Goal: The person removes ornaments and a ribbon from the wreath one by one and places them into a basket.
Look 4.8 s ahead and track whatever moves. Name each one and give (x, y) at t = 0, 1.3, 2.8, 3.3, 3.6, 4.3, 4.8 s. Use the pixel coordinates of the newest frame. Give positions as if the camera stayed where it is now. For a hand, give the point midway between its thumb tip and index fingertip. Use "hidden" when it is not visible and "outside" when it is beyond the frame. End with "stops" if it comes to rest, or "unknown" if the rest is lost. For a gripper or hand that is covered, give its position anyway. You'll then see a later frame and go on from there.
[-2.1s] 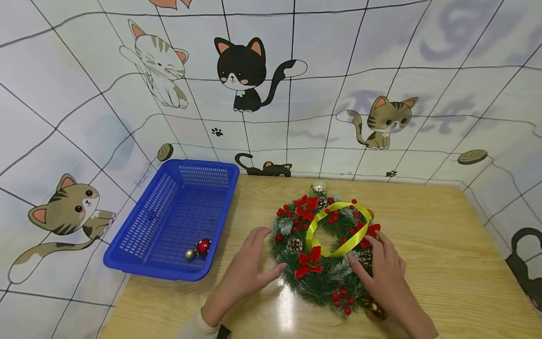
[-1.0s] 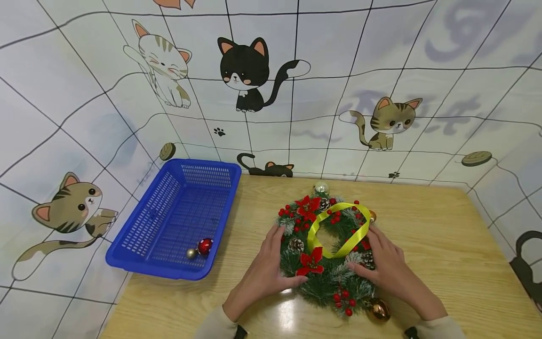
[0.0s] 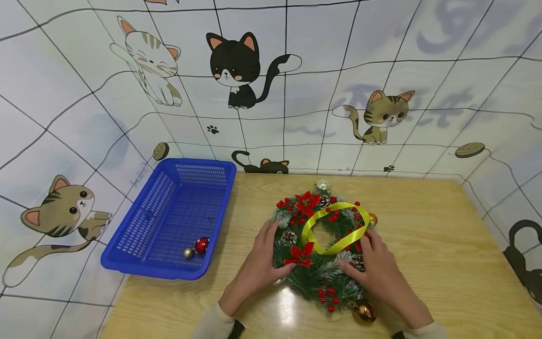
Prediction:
green Christmas wreath with yellow ribbon: (322, 249) (319, 246) (316, 240) stops
shiny copper ball ornament: (364, 313) (347, 317) (334, 307) stops
matte gold ball ornament: (372, 219) (376, 229) stops
left hand: (289, 242) (277, 241) (302, 259) (325, 286) (332, 296) (342, 307) (344, 309)
right hand: (352, 248) (349, 253) (341, 249) stops

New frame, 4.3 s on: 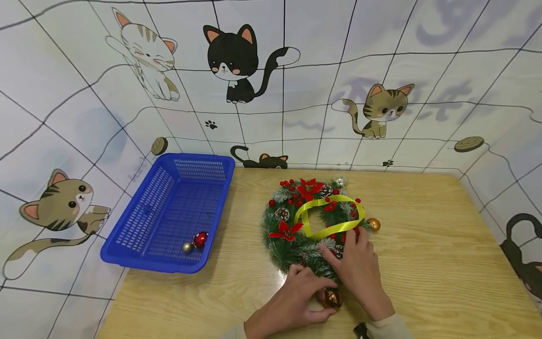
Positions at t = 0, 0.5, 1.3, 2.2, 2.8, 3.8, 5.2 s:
shiny copper ball ornament: (332, 299) (333, 299) (328, 304) (313, 280) (300, 258) (254, 232) (177, 222)
left hand: (339, 301) (341, 302) (340, 308) (326, 281) (308, 258) (261, 233) (181, 223)

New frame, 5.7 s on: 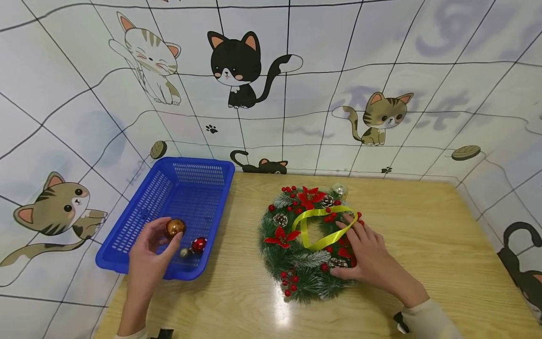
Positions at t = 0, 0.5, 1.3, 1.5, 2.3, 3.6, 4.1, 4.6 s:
shiny copper ball ornament: (175, 228) (179, 230) (180, 230) (186, 234) (180, 208) stops
matte gold ball ornament: hidden hidden hidden hidden (380, 244) (381, 250) (382, 253) (382, 256)
left hand: (180, 228) (186, 231) (184, 230) (184, 232) (215, 229) (281, 244) (291, 247) (287, 246)

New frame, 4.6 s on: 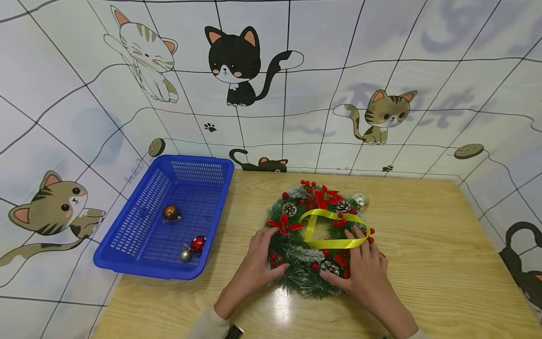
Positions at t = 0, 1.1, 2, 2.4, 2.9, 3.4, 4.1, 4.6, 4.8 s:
matte gold ball ornament: (383, 257) hidden hidden hidden hidden hidden (365, 289) stops
right hand: (337, 250) (345, 247) (346, 249) (345, 250) (346, 251) (346, 251) (356, 248) (350, 243) (346, 243)

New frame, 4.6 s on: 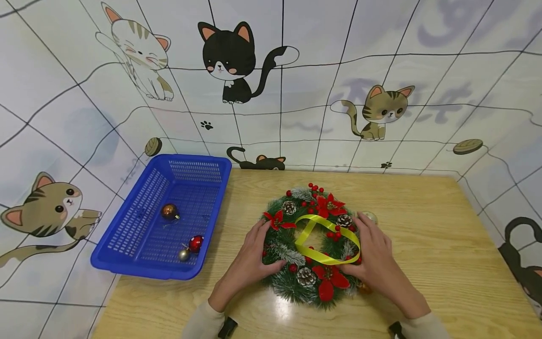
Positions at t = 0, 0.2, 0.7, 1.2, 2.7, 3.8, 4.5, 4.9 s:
green Christmas wreath with yellow ribbon: (312, 245) (312, 245) (312, 245) (311, 246) (307, 248) (304, 252) stops
matte gold ball ornament: (364, 286) (365, 286) (366, 286) (364, 289) (351, 302) (341, 313) (334, 321) (331, 321)
right hand: (348, 241) (345, 241) (344, 240) (343, 245) (342, 248) (340, 244) (340, 251) (341, 251)

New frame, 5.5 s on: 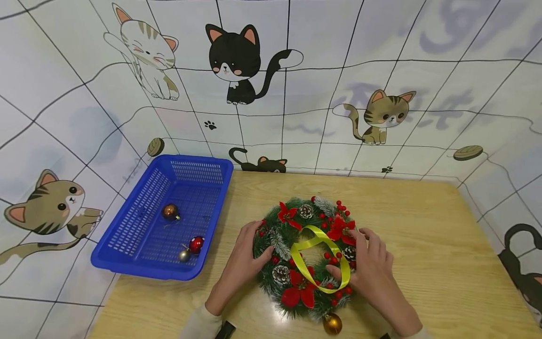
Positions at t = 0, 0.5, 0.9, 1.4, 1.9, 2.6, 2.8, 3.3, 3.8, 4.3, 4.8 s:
green Christmas wreath with yellow ribbon: (305, 254) (305, 255) (305, 255) (306, 251) (309, 247) (313, 241) stops
matte gold ball ornament: (333, 324) (333, 324) (333, 324) (324, 321) (317, 316) (305, 302) stops
left hand: (270, 234) (271, 234) (271, 233) (270, 232) (273, 233) (274, 234) (276, 236) (282, 252) (299, 277) (305, 296) (310, 303)
right hand: (342, 248) (337, 242) (336, 245) (337, 244) (339, 243) (342, 239) (342, 238) (342, 242) (348, 245) (344, 241) (343, 237)

